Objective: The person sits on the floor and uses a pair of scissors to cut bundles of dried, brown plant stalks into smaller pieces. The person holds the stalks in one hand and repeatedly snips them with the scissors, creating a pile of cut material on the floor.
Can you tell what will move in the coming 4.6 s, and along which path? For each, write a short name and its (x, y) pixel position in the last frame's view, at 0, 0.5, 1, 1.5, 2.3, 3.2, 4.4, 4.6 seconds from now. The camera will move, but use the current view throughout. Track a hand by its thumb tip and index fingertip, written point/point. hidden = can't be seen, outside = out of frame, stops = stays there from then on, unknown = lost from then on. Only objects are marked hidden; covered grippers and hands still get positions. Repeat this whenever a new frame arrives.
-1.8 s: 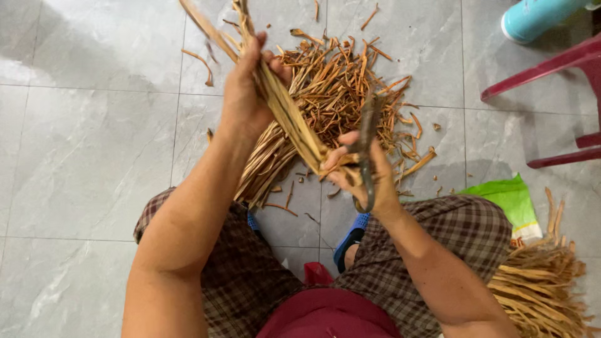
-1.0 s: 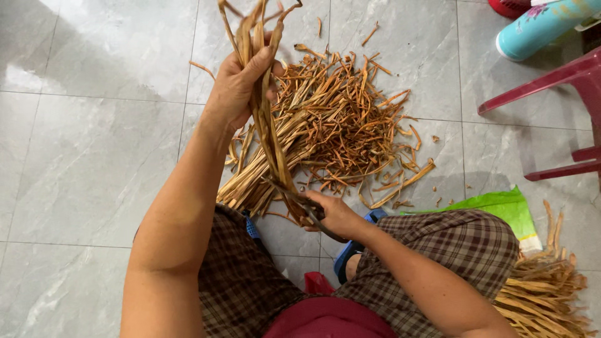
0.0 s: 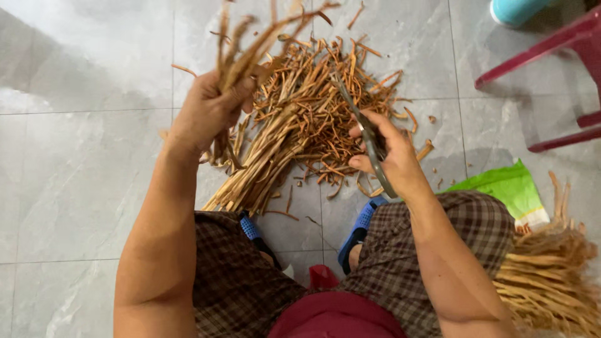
large dark metal scissors: (364, 130) (382, 115) (349, 129) (352, 123) (367, 117) (343, 139) (372, 116) (341, 143)
bundle of dried stalks with curled ends: (230, 86) (267, 120) (235, 101) (267, 115) (265, 115) (273, 135) (244, 101) (240, 95)
left hand: (250, 82)/(261, 80) (294, 114)/(303, 111) (248, 78)/(269, 72) (280, 128)/(296, 126) (276, 117)/(276, 135) (289, 146)/(277, 142) (236, 103)/(258, 117) (230, 97)/(259, 95)
right hand: (351, 163)/(360, 113) (360, 136)/(367, 106) (343, 154)/(336, 128) (341, 156)/(339, 120) (357, 142)/(351, 119) (344, 163)/(330, 142) (368, 127)/(354, 122) (343, 156)/(326, 148)

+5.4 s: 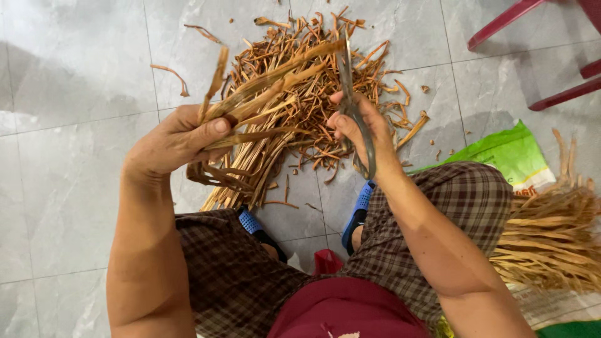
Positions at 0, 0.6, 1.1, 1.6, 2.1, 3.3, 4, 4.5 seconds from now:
large dark metal scissors: (349, 99) (366, 94) (310, 144) (334, 117) (346, 108) (420, 76) (320, 125) outside
bundle of dried stalks with curled ends: (230, 111) (227, 109) (187, 94) (215, 103) (217, 106) (312, 100) (302, 131) outside
left hand: (224, 122)/(234, 139) (216, 120)/(224, 140) (171, 74)/(213, 69) (212, 90)/(244, 91) (216, 85)/(247, 95) (315, 120)/(310, 122) (294, 91)/(291, 79) (284, 86)/(290, 76)
right hand: (337, 118)/(334, 99) (351, 114)/(349, 99) (309, 156)/(298, 148) (313, 140)/(323, 115) (322, 130)/(330, 111) (398, 68)/(395, 64) (292, 149)/(313, 102) outside

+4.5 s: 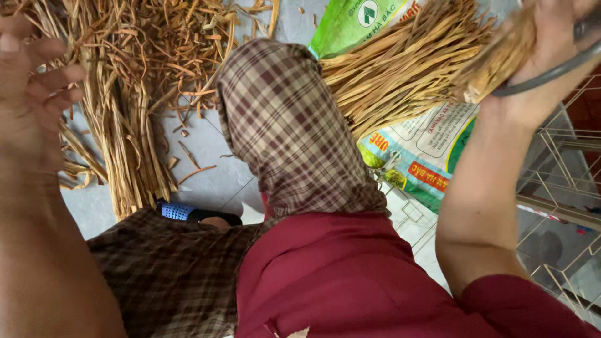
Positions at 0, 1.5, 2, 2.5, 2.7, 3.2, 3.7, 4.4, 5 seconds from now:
large dark metal scissors: (568, 58) (448, 103) (458, 45) (187, 1) (126, 50) (152, 63) (150, 52) outside outside
bundle of flat dried stalks: hidden (140, 158) (117, 151) (52, 130) (53, 133) (118, 111) (144, 74) (143, 13) (107, 106)
left hand: (15, 61)/(28, 41) (152, 163)/(131, 162) (132, 155)/(133, 160) (67, 146)/(70, 145) (65, 139)/(70, 135) (117, 117)/(120, 111) (159, 112)/(152, 102) (11, 89)/outside (90, 83)/(11, 23)
right hand: outside (430, 91)/(444, 91) (423, 37)/(429, 33) (171, 21)/outside (108, 71)/(123, 60) (131, 60)/(136, 67) (132, 74)/(136, 61) outside (10, 51)/outside

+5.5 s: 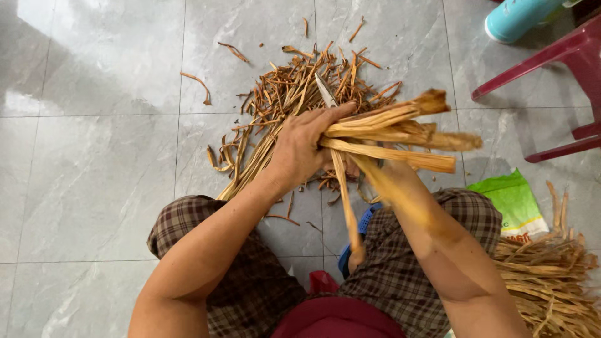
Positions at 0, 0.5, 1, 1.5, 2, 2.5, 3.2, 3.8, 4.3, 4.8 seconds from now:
large dark metal scissors: (329, 99) (386, 104) (396, 96) (398, 98) (392, 98) (382, 98) (355, 106) (375, 107) (399, 110) (374, 102)
bundle of flat dried stalks: (362, 136) (299, 116) (318, 126) (327, 130) (327, 130) (327, 130) (319, 129) (331, 136) (312, 129) (328, 138)
left hand: (339, 148)/(349, 102) (315, 114)/(324, 112) (331, 139)/(342, 138) (336, 146)/(342, 144) (335, 137)/(341, 141) (335, 134)/(338, 122) (322, 124)/(326, 112) (343, 156)/(345, 150) (323, 146)/(317, 128) (333, 161)/(332, 137)
right hand: (357, 118)/(331, 120) (361, 108)/(362, 98) (366, 107)/(377, 92) (367, 102)/(385, 93) (360, 108)/(379, 89) (351, 115)/(370, 94) (333, 125)/(349, 100) (345, 119)/(361, 98) (358, 127)/(386, 97) (346, 114)/(368, 104)

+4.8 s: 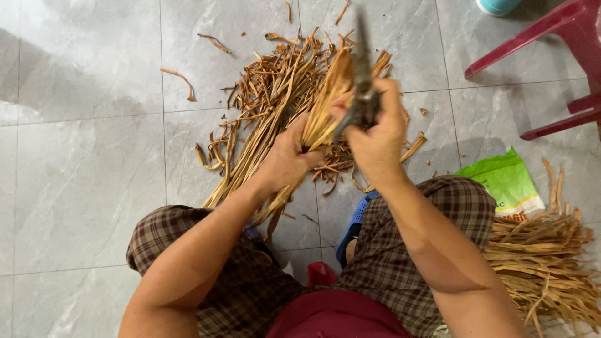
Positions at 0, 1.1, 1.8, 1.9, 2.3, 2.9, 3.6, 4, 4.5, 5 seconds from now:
large dark metal scissors: (362, 89) (376, 105) (402, 95) (389, 105) (366, 123) (356, 115) (356, 115) (357, 114) (352, 115) (362, 110)
bundle of flat dried stalks: (317, 130) (305, 138) (272, 117) (267, 112) (265, 112) (278, 119) (276, 119) (280, 121) (279, 119) (277, 116)
left hand: (325, 153)/(322, 127) (317, 154)/(316, 146) (290, 126)/(296, 118) (284, 119)/(287, 114) (283, 116)/(285, 107) (294, 122)/(290, 104) (293, 125)/(287, 107) (297, 125)/(296, 113) (287, 109)/(293, 118) (281, 105)/(291, 114)
right hand: (334, 103)/(355, 91) (367, 134)/(371, 87) (385, 116)/(387, 82) (380, 133)/(378, 99) (354, 150)/(349, 117) (347, 150)/(351, 106) (345, 148)/(352, 107) (346, 145)/(351, 106) (342, 151)/(349, 104) (346, 139)/(355, 100)

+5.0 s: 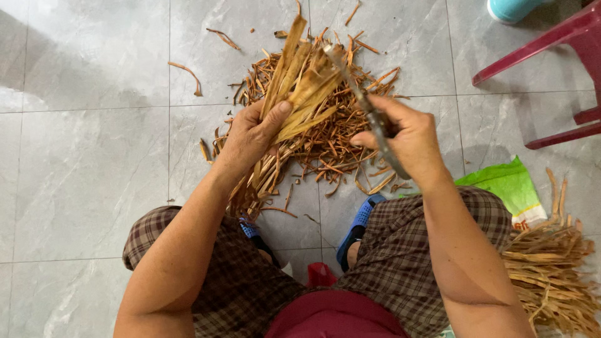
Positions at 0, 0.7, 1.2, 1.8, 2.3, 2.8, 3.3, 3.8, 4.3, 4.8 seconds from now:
large dark metal scissors: (369, 111) (366, 111) (362, 114) (367, 113) (393, 88) (403, 90) (391, 94) (357, 103) (500, 94) (357, 167)
bundle of flat dried stalks: (282, 115) (279, 111) (279, 113) (273, 108) (287, 116) (284, 117) (278, 111) (327, 143) (410, 95) (265, 111)
left hand: (287, 104)/(296, 113) (283, 105)/(290, 115) (291, 112)/(295, 112) (289, 113)/(287, 110) (302, 134)/(302, 121) (302, 134)/(302, 124) (303, 123)/(300, 106) (343, 166)/(343, 146) (333, 111)/(374, 133) (245, 46)/(249, 36)
right hand: (352, 140)/(362, 100) (352, 146)/(360, 105) (347, 143)/(360, 100) (354, 142)/(357, 106) (366, 122)/(388, 70) (376, 118)/(384, 75) (362, 118)/(371, 81) (319, 143)/(340, 96) (413, 97)/(457, 58) (305, 195)/(313, 172)

